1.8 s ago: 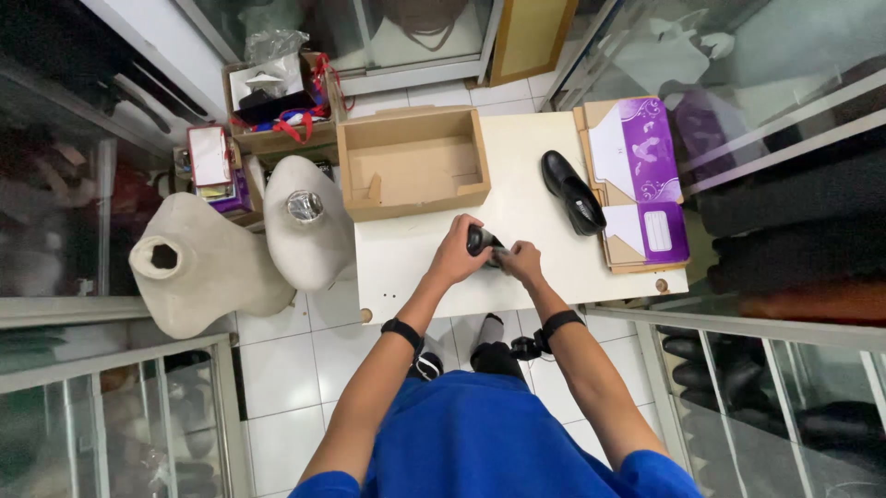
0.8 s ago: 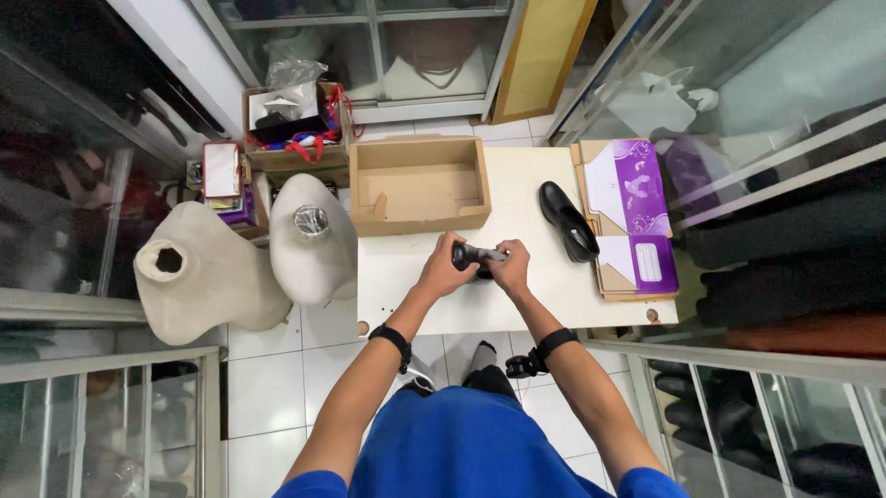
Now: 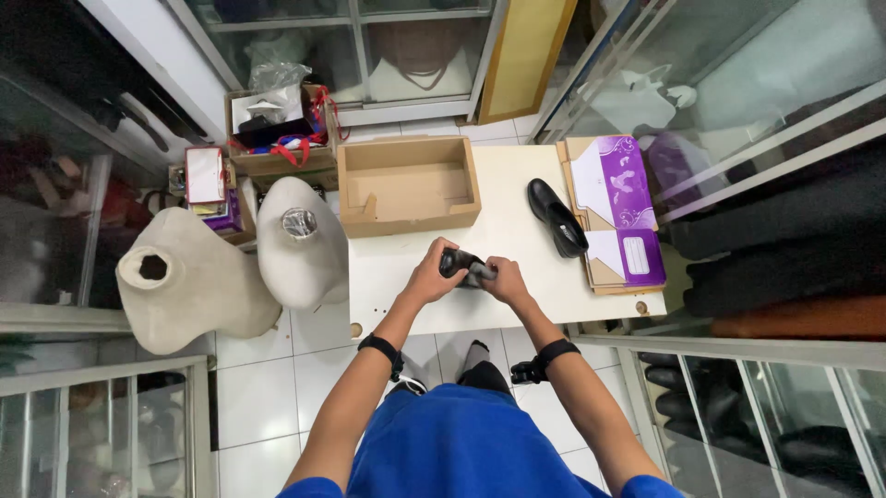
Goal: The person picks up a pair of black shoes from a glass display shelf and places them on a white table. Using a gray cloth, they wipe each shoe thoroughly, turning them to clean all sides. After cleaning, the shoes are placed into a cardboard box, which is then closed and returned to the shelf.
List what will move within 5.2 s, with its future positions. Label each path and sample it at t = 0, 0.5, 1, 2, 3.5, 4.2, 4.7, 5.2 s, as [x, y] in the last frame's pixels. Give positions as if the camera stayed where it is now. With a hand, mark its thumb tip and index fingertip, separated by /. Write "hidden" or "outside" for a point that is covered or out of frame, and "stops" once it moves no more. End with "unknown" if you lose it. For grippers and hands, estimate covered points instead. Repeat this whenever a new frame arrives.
black leather shoe: [460, 266] [470, 268] [447, 270] [439, 283] [475, 220] [464, 180] [420, 220] [415, 235]
gray cloth: [480, 271] [487, 276] [499, 253] [460, 277] [489, 293] stops
left hand: [466, 272]/[455, 249] [476, 279]/[464, 251] [438, 286]/[429, 251] [422, 294]/[413, 269] [408, 215]/[403, 213] [378, 242]/[392, 228] [385, 246]/[388, 234] [375, 247]/[381, 232]
right hand: [478, 281]/[487, 276] [489, 280]/[494, 277] [498, 253]/[512, 264] [479, 287]/[462, 265] [502, 204]/[507, 195] [486, 162]/[495, 164] [416, 198]/[436, 185] [425, 213]/[428, 209]

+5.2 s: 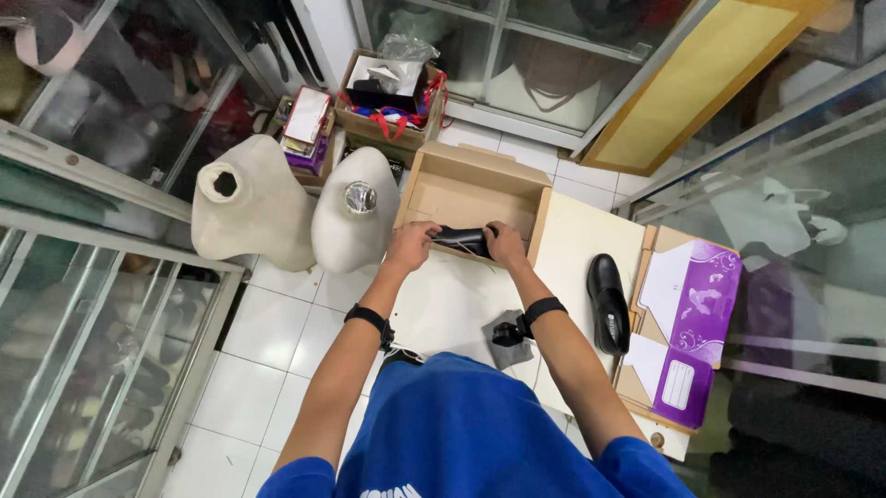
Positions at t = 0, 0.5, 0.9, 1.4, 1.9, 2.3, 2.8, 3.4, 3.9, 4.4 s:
black leather shoe: [462, 241] [460, 244] [455, 235] [423, 215] stops
black leather shoe: [608, 304] [608, 304] [608, 304] [608, 304] [608, 304] [608, 304] [612, 308] [608, 311] [600, 330] [471, 344]
gray cloth: [508, 339] [508, 339] [508, 339] [508, 339] [508, 339] [508, 339] [495, 335] [494, 339] [492, 352] [492, 352]
left hand: [425, 240]/[437, 229] [433, 257]/[440, 246] [434, 260]/[439, 244] [443, 282]/[453, 264] [432, 312]/[447, 284] [458, 327]/[467, 289] [480, 345]/[488, 309] [482, 350]/[490, 313] [468, 331]/[469, 303] [420, 301]/[413, 293]
right hand: [485, 227]/[488, 224] [484, 239]/[488, 226] [489, 250]/[491, 238] [502, 298]/[508, 279] [485, 350]/[502, 331] [512, 359]/[532, 339] [567, 339]/[589, 325] [574, 342]/[584, 337] [576, 348]/[584, 344] [502, 327]/[511, 337]

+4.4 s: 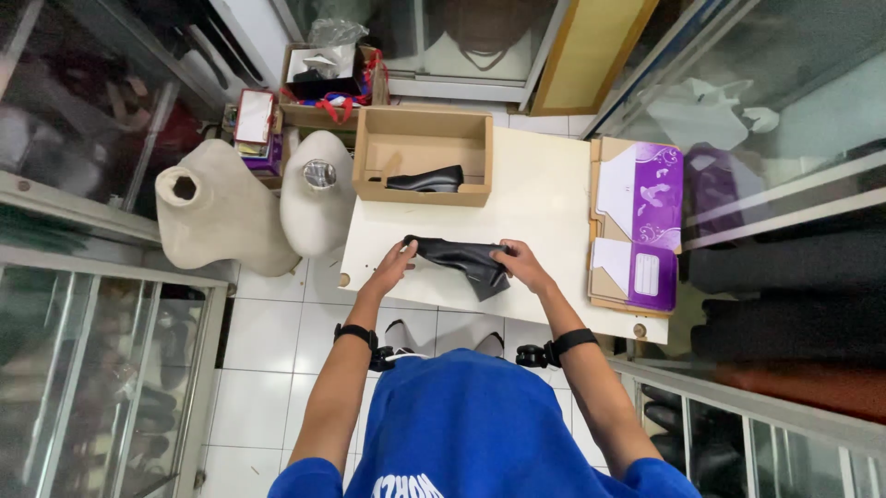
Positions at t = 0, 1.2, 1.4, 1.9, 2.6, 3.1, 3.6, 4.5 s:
black leather shoe: [457, 256] [284, 216] [279, 222] [295, 229] [295, 219] [297, 222] [302, 230] [332, 225]
gray cloth: [487, 284] [439, 268] [427, 253] [400, 238] [388, 238] [376, 232] [367, 230] [337, 222]
left hand: [414, 243]/[408, 241] [346, 229]/[319, 214] [354, 239]/[335, 216] [365, 229]/[360, 221] [364, 224]/[357, 215] [360, 222]/[365, 215] [353, 221]/[365, 196] [334, 200]/[350, 200]
right hand: [492, 253]/[501, 261] [431, 277]/[455, 261] [423, 262]/[447, 244] [392, 252]/[404, 221] [383, 244]/[384, 222] [376, 259]/[380, 216] [375, 258]/[362, 210] [356, 255]/[335, 205]

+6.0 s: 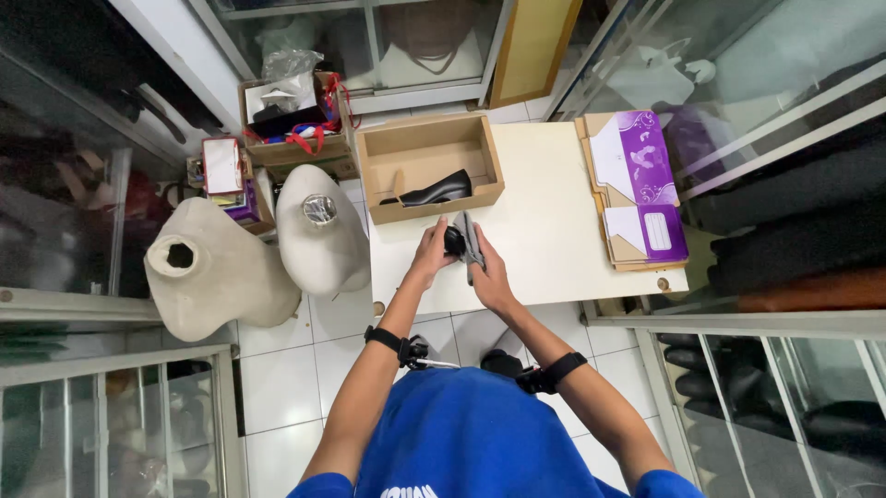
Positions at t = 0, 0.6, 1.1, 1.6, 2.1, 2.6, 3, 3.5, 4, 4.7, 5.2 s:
black leather shoe: [454, 241] [450, 238] [452, 243] [461, 264] [440, 257] [434, 257] [442, 259] [434, 258] [435, 264] [441, 267] [442, 263]
gray cloth: [471, 242] [467, 241] [461, 242] [455, 227] [455, 239] [467, 243] [424, 228] [466, 244] [452, 242] [459, 245] [482, 246]
left hand: [441, 218]/[448, 227] [432, 215]/[452, 230] [445, 217]/[433, 215] [461, 246]/[452, 232] [439, 252]/[421, 233] [423, 255]/[397, 245] [429, 250]/[412, 237] [418, 254]/[401, 243] [423, 264]/[407, 252] [427, 272]/[412, 258] [416, 275]/[405, 259]
right hand: [477, 266]/[477, 225] [470, 266]/[467, 232] [469, 261]/[464, 230] [474, 252]/[457, 228] [469, 255]/[455, 234] [481, 261]/[466, 240] [441, 252]/[422, 231] [479, 256]/[468, 239] [467, 257]/[450, 239] [475, 258]/[452, 243] [490, 255]/[482, 239]

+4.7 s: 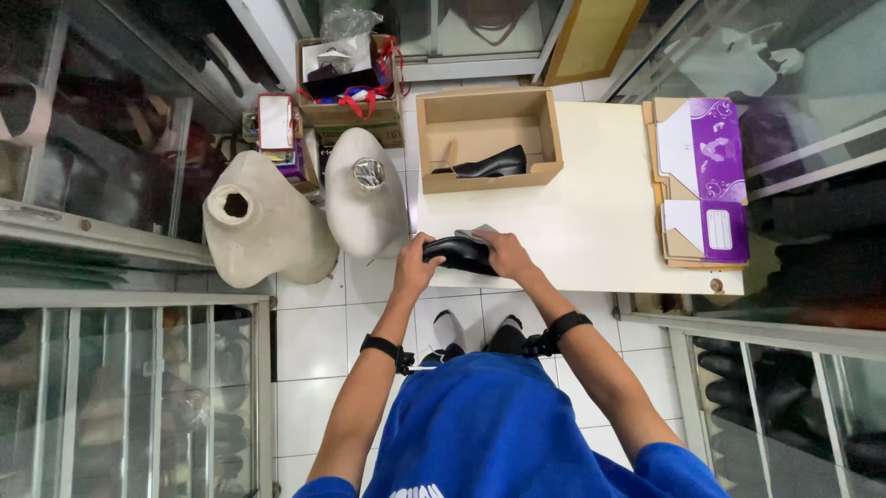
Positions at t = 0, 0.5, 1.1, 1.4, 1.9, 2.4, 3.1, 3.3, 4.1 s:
black leather shoe: [460, 255] [461, 251] [462, 239] [457, 241] [447, 233] [479, 244] [491, 224] [480, 232] [472, 243]
gray cloth: [479, 234] [502, 237] [452, 239] [498, 227] [474, 248] [517, 230] [502, 202] [495, 207] [485, 217]
left hand: [445, 258]/[431, 243] [433, 261]/[424, 244] [452, 261]/[437, 282] [447, 262]/[437, 275] [448, 259]/[434, 258] [467, 276]/[462, 247] [500, 248]/[486, 220] [489, 231]/[479, 224] [467, 217]/[469, 210]
right hand: [494, 249]/[473, 231] [509, 247]/[502, 230] [467, 266]/[452, 243] [502, 247]/[497, 223] [483, 261]/[474, 240] [523, 243]/[517, 228] [511, 237]/[504, 223] [504, 242]/[497, 223] [506, 246]/[495, 223]

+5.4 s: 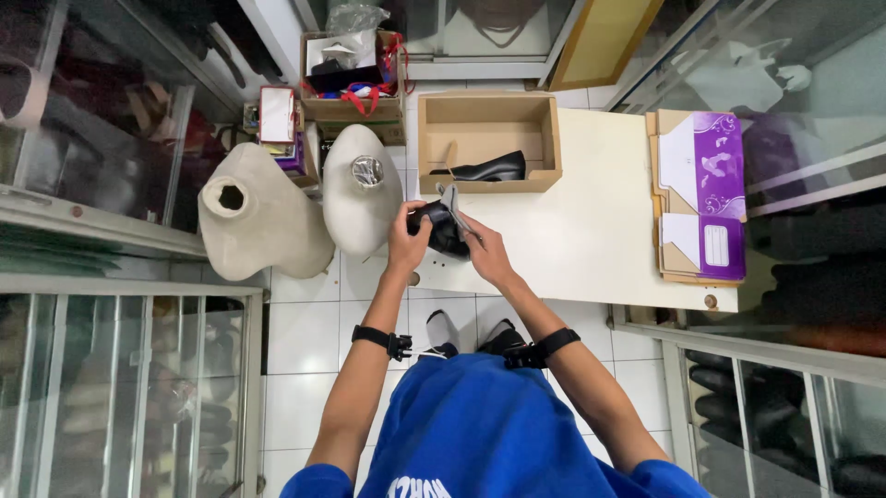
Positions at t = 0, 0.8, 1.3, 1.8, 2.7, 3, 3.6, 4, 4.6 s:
black leather shoe: [438, 230] [438, 241] [439, 233] [440, 237] [442, 236] [442, 246] [448, 247] [462, 246] [456, 254]
gray cloth: [453, 210] [472, 249] [456, 225] [458, 224] [476, 217] [482, 247] [457, 245] [466, 243] [482, 248]
left hand: [425, 217]/[422, 203] [441, 253]/[430, 219] [442, 246]/[432, 214] [442, 254]/[433, 224] [450, 221]/[435, 197] [432, 218]/[419, 228] [405, 225]/[414, 233] [421, 235]/[425, 240] [458, 238]/[448, 217]
right hand: [466, 233]/[458, 211] [477, 246]/[483, 249] [463, 228]/[467, 233] [460, 224]/[463, 231] [491, 215]/[485, 212] [489, 249]/[497, 254] [470, 265]/[458, 249] [474, 264]/[468, 249] [489, 256]/[493, 247]

